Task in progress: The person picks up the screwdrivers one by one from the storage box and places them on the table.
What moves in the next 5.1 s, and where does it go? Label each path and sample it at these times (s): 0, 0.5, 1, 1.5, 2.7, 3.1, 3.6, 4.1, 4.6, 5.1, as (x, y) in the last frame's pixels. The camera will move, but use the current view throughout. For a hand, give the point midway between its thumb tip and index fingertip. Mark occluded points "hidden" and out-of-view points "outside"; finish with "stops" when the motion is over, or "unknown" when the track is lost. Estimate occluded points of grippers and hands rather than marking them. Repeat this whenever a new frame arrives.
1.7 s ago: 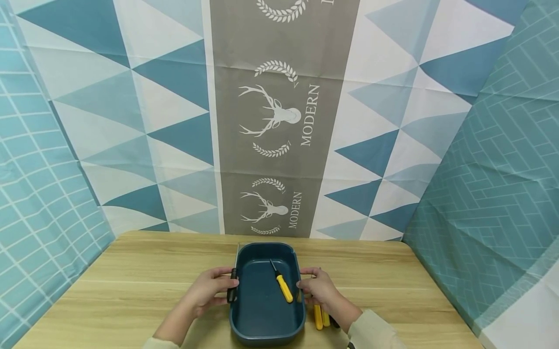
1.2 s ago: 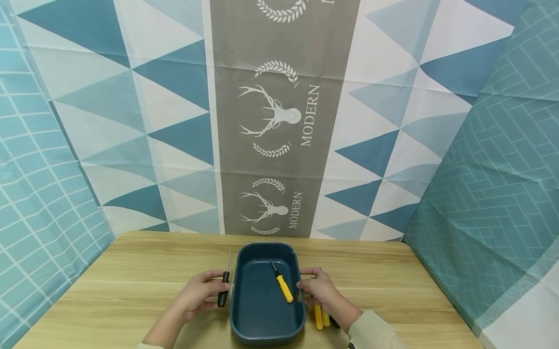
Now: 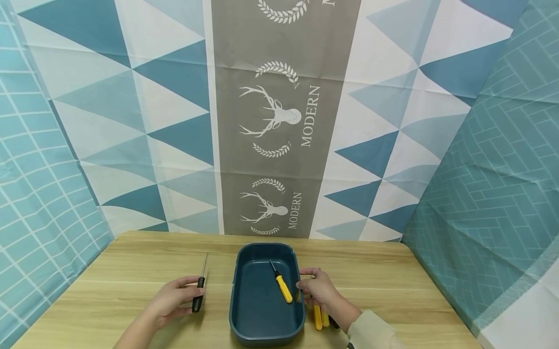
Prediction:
black-handled screwdriver: (201, 283) (191, 285) (187, 289) (180, 291) (179, 296) (180, 297) (177, 299) stops
left hand: (194, 288) (184, 290) (179, 294) (174, 297) (173, 303) (176, 306) (173, 309) (171, 311) (167, 304) (166, 286)

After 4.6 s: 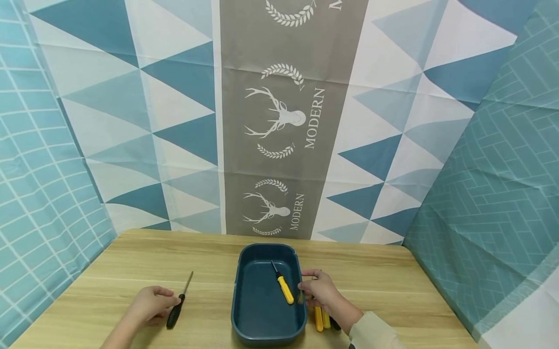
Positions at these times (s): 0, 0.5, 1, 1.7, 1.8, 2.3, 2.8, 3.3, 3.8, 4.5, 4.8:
left hand: (169, 302) (169, 284) (179, 274) (190, 267) (192, 265) (203, 261) (211, 260) (219, 259) (228, 260) (238, 260) (243, 259)

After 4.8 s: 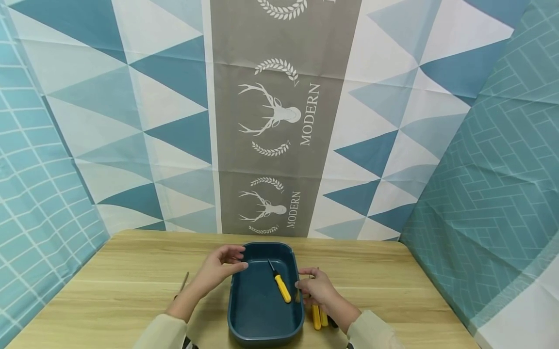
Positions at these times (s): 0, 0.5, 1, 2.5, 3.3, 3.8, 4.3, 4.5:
left hand: (239, 259) (250, 258) (253, 259) (266, 267) (273, 278) (276, 283) (276, 287) (274, 287)

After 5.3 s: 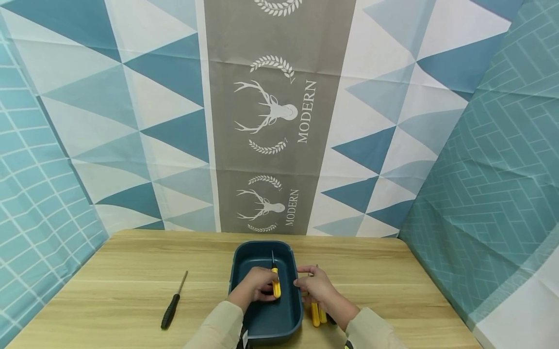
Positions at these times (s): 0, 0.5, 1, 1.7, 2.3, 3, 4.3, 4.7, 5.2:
yellow-handled screwdriver: (275, 273) (274, 269) (275, 267) (266, 265) (260, 264) (250, 264) (226, 261) (220, 262) (211, 265)
left hand: (271, 280) (269, 274) (270, 271) (263, 269) (256, 268) (245, 266) (220, 265) (213, 267) (204, 270)

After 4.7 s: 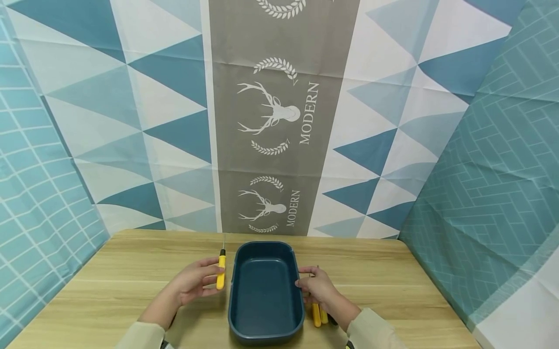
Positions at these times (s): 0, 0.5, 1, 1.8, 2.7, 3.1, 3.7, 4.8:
yellow-handled screwdriver: (222, 262) (213, 265) (201, 268) (186, 273) (166, 280) (159, 284) (156, 291) (159, 295)
left hand: (215, 267) (206, 270) (193, 274) (177, 279) (154, 286) (148, 291) (148, 298) (152, 302)

